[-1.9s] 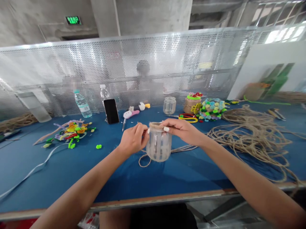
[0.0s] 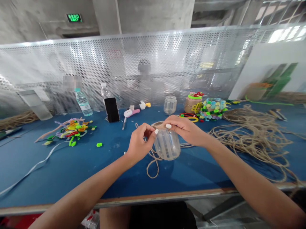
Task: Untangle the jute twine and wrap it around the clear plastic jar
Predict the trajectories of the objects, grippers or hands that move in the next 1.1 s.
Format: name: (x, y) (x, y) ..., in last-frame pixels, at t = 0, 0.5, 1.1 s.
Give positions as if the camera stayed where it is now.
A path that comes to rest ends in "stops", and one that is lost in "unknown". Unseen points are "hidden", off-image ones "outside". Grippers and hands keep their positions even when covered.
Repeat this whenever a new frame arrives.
jute twine strand: (153, 162) (155, 163) (159, 165)

